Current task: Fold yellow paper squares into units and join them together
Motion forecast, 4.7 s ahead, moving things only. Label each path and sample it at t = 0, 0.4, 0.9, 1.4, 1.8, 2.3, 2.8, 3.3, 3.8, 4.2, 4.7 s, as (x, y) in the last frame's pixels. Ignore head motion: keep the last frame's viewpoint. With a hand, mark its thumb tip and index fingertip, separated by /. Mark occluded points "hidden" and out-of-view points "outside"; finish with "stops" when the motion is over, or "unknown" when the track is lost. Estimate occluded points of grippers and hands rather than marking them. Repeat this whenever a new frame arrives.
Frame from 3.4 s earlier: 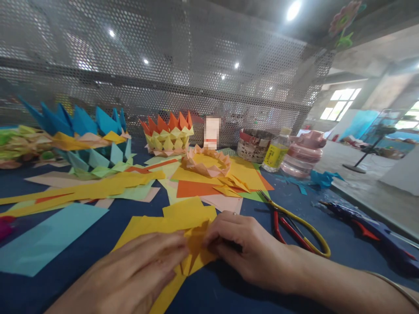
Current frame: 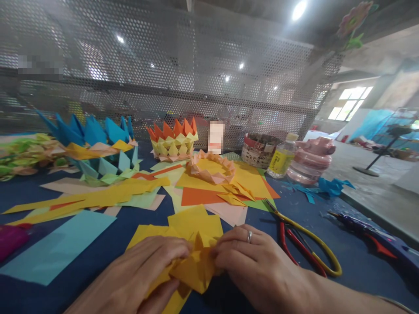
folded yellow paper unit: (196, 266) (200, 259) (198, 260) (198, 258) (197, 257) (196, 254) (198, 255) stops
left hand: (176, 274)/(188, 254) (176, 273)/(189, 271) (179, 275)/(186, 280) (178, 278)/(183, 291) (172, 280)/(180, 301) (176, 283)/(196, 279) (177, 283)/(185, 292) (177, 284)/(187, 293) (175, 290)/(185, 293) (179, 295)/(180, 297) (172, 258)/(190, 244)
right hand: (226, 256)/(213, 273) (214, 262)/(201, 263) (215, 268)/(211, 289) (198, 277)/(209, 284) (205, 263)/(210, 272) (212, 258)/(212, 266) (214, 258)/(213, 264) (221, 258)/(213, 253) (223, 257)/(212, 254) (227, 251)/(220, 255) (219, 257)/(214, 253)

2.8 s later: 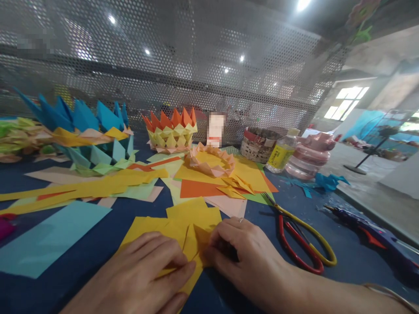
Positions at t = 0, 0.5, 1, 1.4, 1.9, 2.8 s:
folded yellow paper unit: (198, 247) (199, 249) (199, 249) (201, 247) (201, 247) (202, 259)
left hand: (178, 274)/(186, 282) (178, 275)/(188, 284) (176, 280)/(186, 283) (181, 286)/(181, 287) (173, 249)/(190, 236) (178, 267)/(194, 268)
right hand: (213, 249)/(213, 255) (221, 249)/(214, 244) (224, 248)/(213, 245) (228, 243)/(221, 246) (219, 248)/(215, 245) (213, 257)/(213, 244)

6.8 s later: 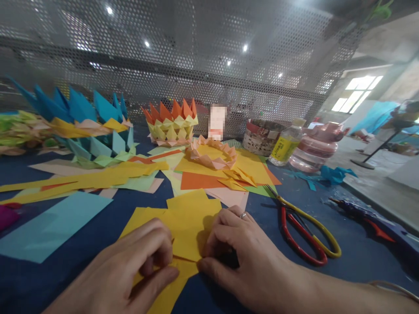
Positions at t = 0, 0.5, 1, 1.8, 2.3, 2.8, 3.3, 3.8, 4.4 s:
folded yellow paper unit: (188, 247) (193, 248) (193, 251) (190, 257) (190, 258) (186, 260) (185, 261) (185, 265) (187, 255)
right hand: (202, 263)/(211, 265) (212, 260)/(205, 250) (212, 263)/(202, 250) (204, 264)/(194, 265) (208, 252)/(206, 271) (214, 257)/(209, 277) (212, 262)/(204, 265) (227, 242)/(204, 237) (197, 282)/(203, 256)

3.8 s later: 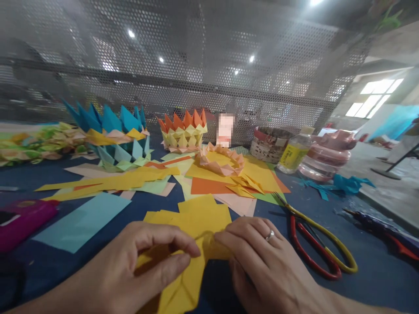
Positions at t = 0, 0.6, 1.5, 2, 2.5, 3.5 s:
folded yellow paper unit: (195, 266) (197, 257) (200, 266) stops
left hand: (185, 252)/(186, 255) (183, 259)/(191, 262) unknown
right hand: (235, 246)/(213, 240) (206, 284)/(212, 258) (211, 270)/(217, 280) (212, 266)/(220, 277) stops

